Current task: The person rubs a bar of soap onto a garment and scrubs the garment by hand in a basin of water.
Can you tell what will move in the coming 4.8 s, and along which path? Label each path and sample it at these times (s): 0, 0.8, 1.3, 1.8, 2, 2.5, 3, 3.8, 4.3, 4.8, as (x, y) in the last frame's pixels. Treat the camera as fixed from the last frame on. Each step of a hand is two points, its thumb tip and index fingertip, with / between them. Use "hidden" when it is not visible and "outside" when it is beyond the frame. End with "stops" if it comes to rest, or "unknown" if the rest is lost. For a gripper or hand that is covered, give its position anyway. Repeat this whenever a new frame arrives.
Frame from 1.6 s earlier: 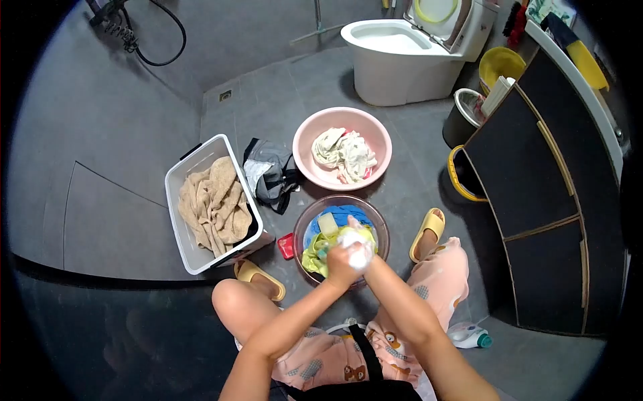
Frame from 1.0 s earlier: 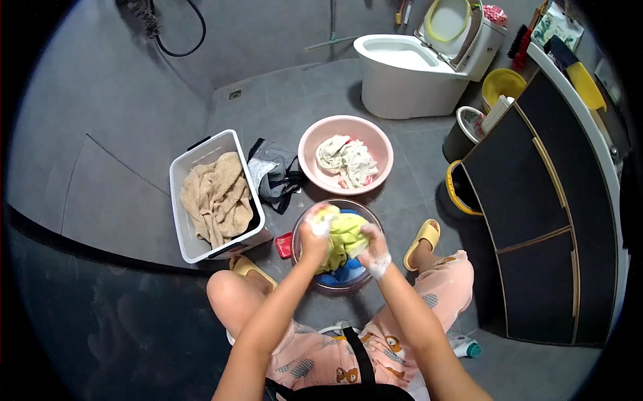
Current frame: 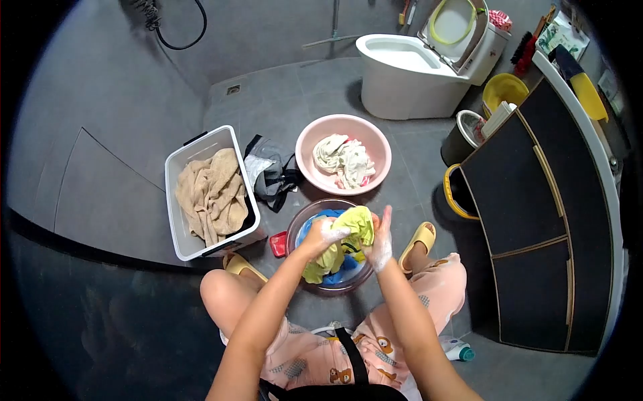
yellow-green garment: (344, 239) (331, 247) (328, 255) (338, 250) (328, 243) (330, 236) (323, 251) (326, 255) (329, 257) (346, 239)
left hand: (348, 229)/(346, 222) (364, 251)/(359, 243) (325, 227)/(320, 223) (340, 254)/(334, 238) (326, 232)/(328, 227) (314, 220)/(310, 207) (358, 242)/(354, 240) (336, 237)/(338, 225) (314, 248)/(312, 235) (348, 235)/(344, 232)
right hand: (383, 207)/(354, 213) (361, 218)/(346, 225) (343, 224)/(333, 228) (352, 235)/(352, 207) (338, 245)/(352, 213) (359, 221)/(349, 220) (345, 222)/(334, 225) (338, 256)/(338, 242) (350, 233)/(351, 227) (372, 226)/(350, 227)

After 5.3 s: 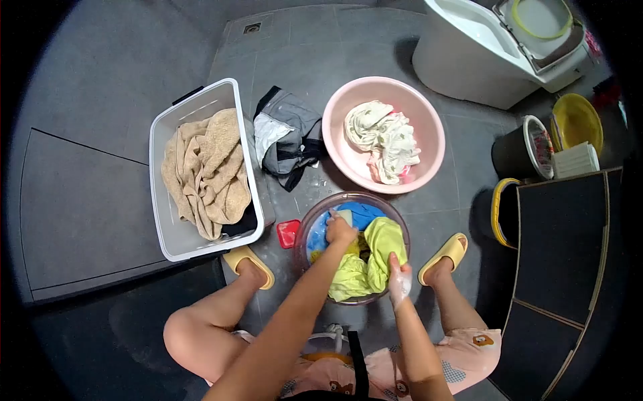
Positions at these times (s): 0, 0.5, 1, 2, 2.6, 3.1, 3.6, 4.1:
yellow-green garment: (373, 257) (362, 262) (371, 259) (367, 311) (375, 300) (388, 288) (384, 298) (379, 297)
pale beige soap bar: (344, 219) (331, 226) (352, 239) (396, 331) hidden hidden hidden hidden
left hand: (355, 228)/(329, 211) (337, 240)/(323, 217) (356, 240)/(349, 231) (344, 266)/(364, 273) (385, 334)/(379, 323) (388, 298)/(380, 259) (370, 298)/(378, 290) (352, 280)/(358, 290)
right hand: (391, 255)/(389, 256) (371, 250)/(379, 240) (359, 268)/(368, 261) (410, 334)/(393, 317) (396, 280)/(371, 278) (382, 279)/(368, 264) (397, 273)/(373, 264) (375, 286)/(358, 273)

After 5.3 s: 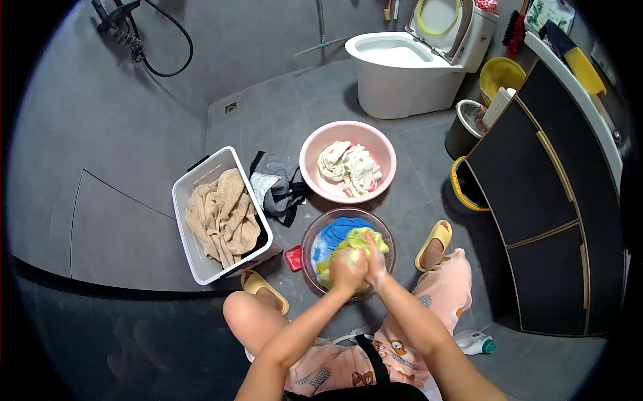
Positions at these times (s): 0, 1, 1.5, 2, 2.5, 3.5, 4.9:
yellow-green garment: (354, 251) (349, 255) (350, 251) (357, 251) (357, 265) (368, 255) (354, 258)
pale beige soap bar: hidden hidden hidden hidden (383, 256) (353, 236) (353, 236)
left hand: (360, 248)/(357, 253) (325, 236)/(338, 239) (347, 243)/(349, 240) (353, 246)/(357, 245) (373, 250)/(354, 234) (355, 258)/(353, 255) (341, 241)/(342, 233)
right hand: (367, 234)/(351, 239) (339, 260)/(341, 250) (354, 246)/(349, 245) (359, 245)/(356, 241) (396, 236)/(378, 240) (386, 233)/(382, 229) (382, 231)/(378, 232)

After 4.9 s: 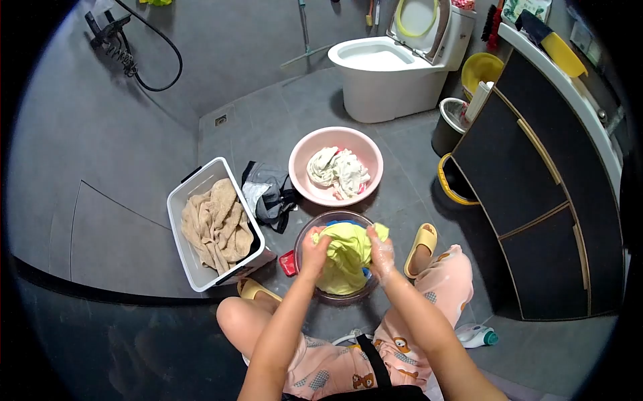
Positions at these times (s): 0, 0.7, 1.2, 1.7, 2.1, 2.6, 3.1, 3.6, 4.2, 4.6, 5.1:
yellow-green garment: (345, 256) (345, 260) (340, 260) (348, 266) (342, 271) (329, 255) (342, 262) (339, 265) (329, 258) (335, 260) (335, 265)
left hand: (330, 239)/(330, 231) (340, 237)/(336, 245) (327, 241)/(325, 236) (352, 243)/(348, 249) (340, 234)/(336, 244) (309, 221)/(313, 221) (360, 248)/(358, 254) (330, 231)/(327, 237) (312, 231)/(308, 221) (372, 255)/(362, 258) (328, 225)/(328, 237)
right hand: (370, 227)/(367, 230) (358, 236)/(353, 235) (366, 243)/(361, 241) (349, 241)/(341, 248) (351, 232)/(340, 240) (341, 250)/(342, 251) (353, 237)/(345, 240) (342, 236)/(333, 242) (340, 255)/(338, 254) (351, 233)/(342, 241) (341, 242)/(331, 245)

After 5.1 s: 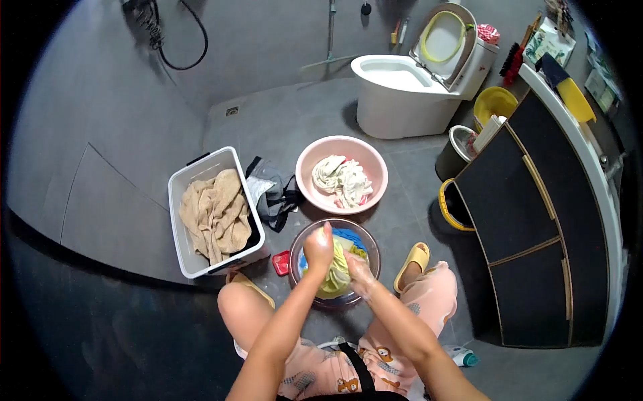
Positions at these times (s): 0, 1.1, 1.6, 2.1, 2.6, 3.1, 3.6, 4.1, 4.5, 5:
left hand: (334, 229)/(332, 241) (366, 268)/(364, 263) (339, 242)/(333, 249) (322, 242)/(323, 239) (344, 249)/(339, 259) (334, 253)/(331, 251) (347, 270)/(349, 259) (358, 264)/(354, 266) (338, 251)/(331, 253) (319, 241)/(326, 229)
right hand: (344, 247)/(333, 250) (356, 250)/(343, 250) (346, 251)/(337, 251) (355, 255)/(350, 255) (344, 256)/(337, 258) (341, 252)/(337, 247) (348, 246)/(339, 251) (348, 249)/(341, 256) (350, 244)/(348, 241) (353, 245)/(345, 239)

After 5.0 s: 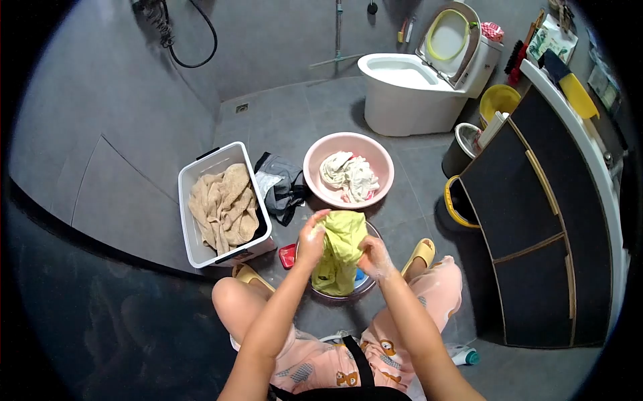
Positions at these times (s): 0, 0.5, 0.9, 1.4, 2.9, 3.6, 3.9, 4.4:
yellow-green garment: (340, 251) (346, 269) (340, 261) (337, 264) (332, 263) (333, 248) (334, 261) (337, 263)
left hand: (324, 230)/(331, 218) (357, 237)/(352, 245) (332, 216)/(332, 224) (379, 254)/(374, 258) (376, 242)/(364, 248) (306, 207)/(306, 214) (376, 259)/(372, 258) (340, 235)/(331, 242)
right hand: (357, 235)/(349, 229) (352, 236)/(343, 240) (354, 229)/(343, 233) (364, 231)/(355, 234) (366, 235)/(358, 241) (360, 238)/(354, 237) (360, 229)/(351, 235) (348, 237)/(339, 241)

